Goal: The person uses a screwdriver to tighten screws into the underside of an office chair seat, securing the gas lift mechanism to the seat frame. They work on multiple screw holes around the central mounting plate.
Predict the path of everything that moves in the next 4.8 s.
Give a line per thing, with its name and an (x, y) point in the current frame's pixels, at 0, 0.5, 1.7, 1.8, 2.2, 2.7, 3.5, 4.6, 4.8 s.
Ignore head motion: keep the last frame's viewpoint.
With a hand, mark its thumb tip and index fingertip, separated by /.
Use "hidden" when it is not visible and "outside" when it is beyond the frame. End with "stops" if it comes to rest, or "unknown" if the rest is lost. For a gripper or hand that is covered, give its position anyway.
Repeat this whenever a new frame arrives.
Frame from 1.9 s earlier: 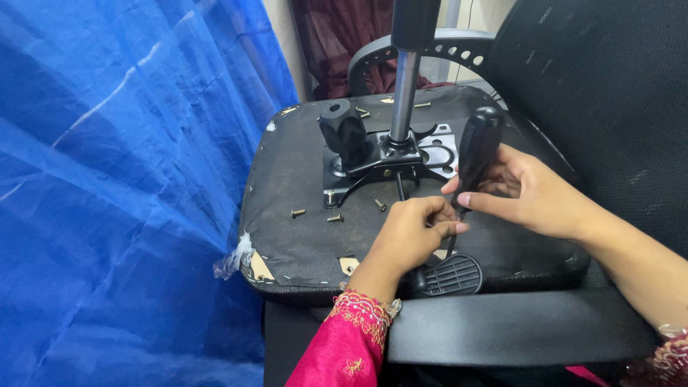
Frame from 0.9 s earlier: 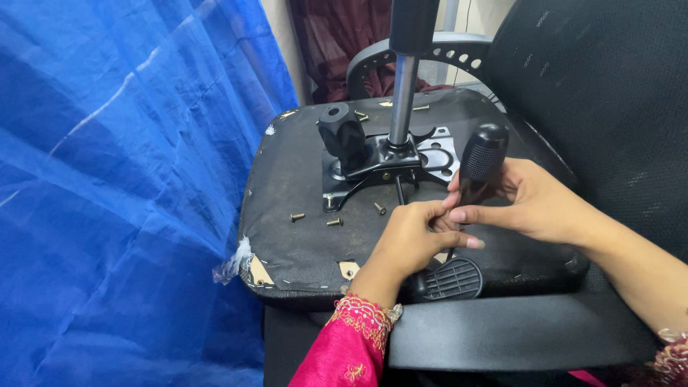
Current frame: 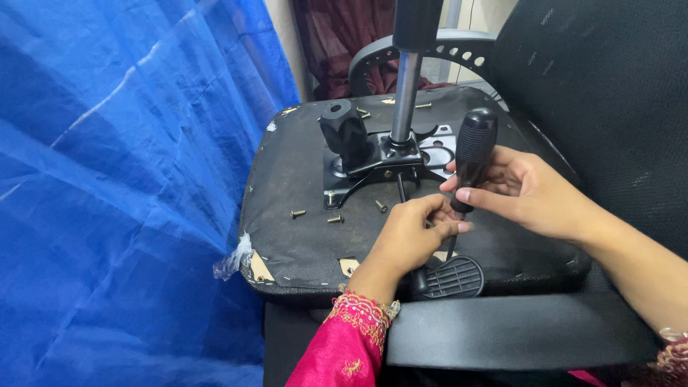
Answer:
black-handled screwdriver: (469, 172) (441, 166) (471, 175) (468, 176) (467, 174) (457, 173) (459, 176) (473, 187) (466, 184)
left hand: (467, 229)/(454, 222) (454, 218)/(440, 216) (471, 221)/(466, 203) (475, 222)/(463, 205) (478, 227)/(460, 227) (470, 228)/(453, 220) (450, 229)/(456, 219) (467, 237)/(458, 222) (473, 236)/(454, 210)
right hand: (465, 197)/(451, 172) (436, 183)/(431, 168) (477, 213)/(459, 185) (478, 214)/(460, 187) (485, 204)/(461, 179) (478, 216)/(461, 183) (478, 219)/(458, 185) (479, 228)/(456, 198) (480, 224)/(459, 197)

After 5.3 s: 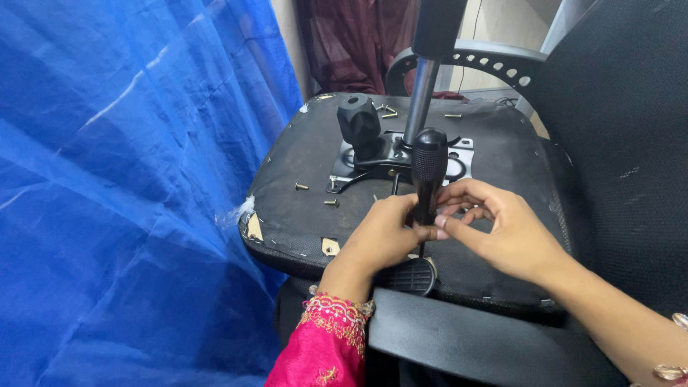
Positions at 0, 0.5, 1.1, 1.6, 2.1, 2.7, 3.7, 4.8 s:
black-handled screwdriver: (427, 186) (432, 185) (453, 183) (443, 181) (442, 181) (445, 187) stops
left hand: (441, 235)/(434, 215) (445, 237)/(433, 215) (437, 228)/(436, 199) (440, 230)/(419, 224) (443, 229)/(433, 206) (443, 237)/(434, 213) (444, 235)/(424, 227) (443, 236)/(435, 218)
right hand: (442, 226)/(436, 206) (435, 223)/(437, 206) (442, 215)/(439, 192) (443, 213)/(449, 192) (441, 213)/(440, 191) (435, 223)/(432, 194) (443, 216)/(442, 197) (441, 225)/(436, 201)

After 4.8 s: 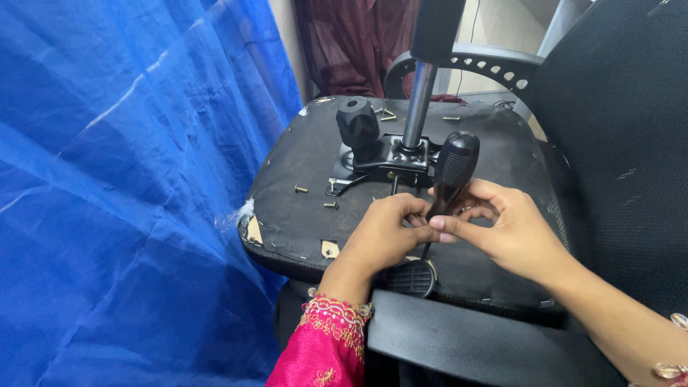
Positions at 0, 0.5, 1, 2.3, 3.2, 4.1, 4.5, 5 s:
left hand: (442, 238)/(434, 220) (439, 233)/(428, 222) (437, 233)/(425, 222) (443, 235)/(416, 224) (444, 229)/(426, 221) (445, 238)/(427, 227) (448, 239)/(433, 228) (442, 237)/(429, 223)
right hand: (440, 227)/(435, 203) (450, 220)/(442, 177) (436, 223)/(435, 199) (439, 219)/(439, 198) (450, 218)/(440, 194) (435, 219)/(432, 198) (439, 220)/(442, 196) (441, 215)/(433, 186)

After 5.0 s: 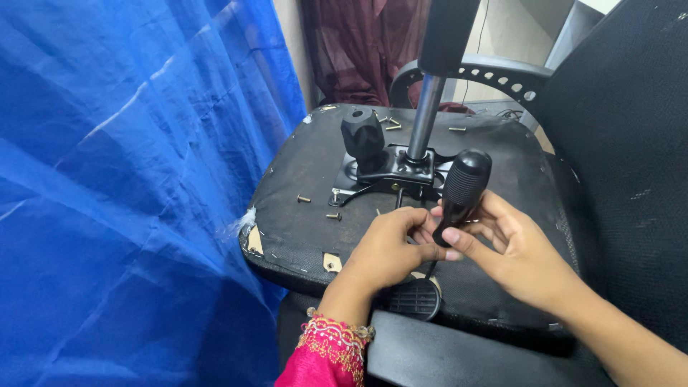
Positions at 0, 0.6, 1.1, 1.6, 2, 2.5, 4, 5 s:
right hand: (449, 236)/(441, 205) (453, 232)/(441, 211) (443, 241)/(445, 226) (452, 233)/(448, 213) (446, 241)/(444, 216) (458, 233)/(449, 201) (449, 235)/(442, 195) (447, 246)/(445, 213)

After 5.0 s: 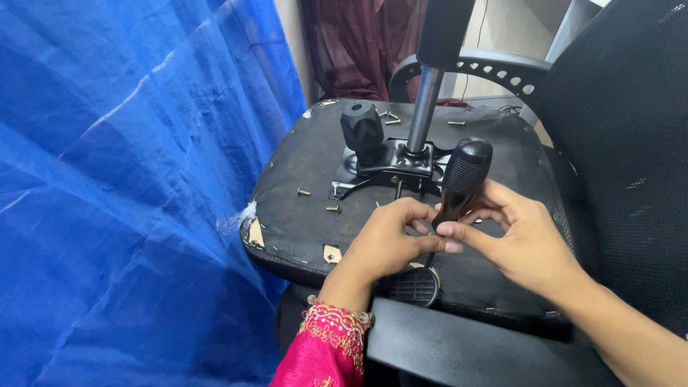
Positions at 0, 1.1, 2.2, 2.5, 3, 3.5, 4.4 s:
left hand: (450, 247)/(440, 221) (445, 242)/(439, 233) (446, 244)/(438, 230) (449, 241)/(443, 230) (451, 249)/(440, 220) (447, 249)/(433, 240) (445, 243)/(430, 235)

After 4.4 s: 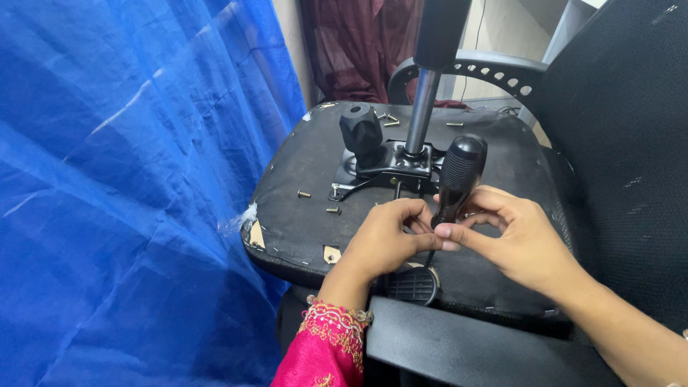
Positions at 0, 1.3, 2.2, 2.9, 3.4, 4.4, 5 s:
black-handled screwdriver: (454, 190) (457, 185) (452, 193) (469, 199) (465, 202) (474, 193) (479, 189)
left hand: (443, 243)/(429, 235) (445, 243)/(438, 230) (444, 245)/(442, 231) (449, 251)/(438, 244) (441, 247)/(431, 235) (408, 262)/(416, 244) (419, 259)/(422, 251)
right hand: (444, 235)/(439, 212) (449, 229)/(435, 196) (447, 233)/(434, 197) (442, 234)/(441, 215) (449, 237)/(440, 211) (453, 220)/(453, 196) (457, 216)/(457, 193)

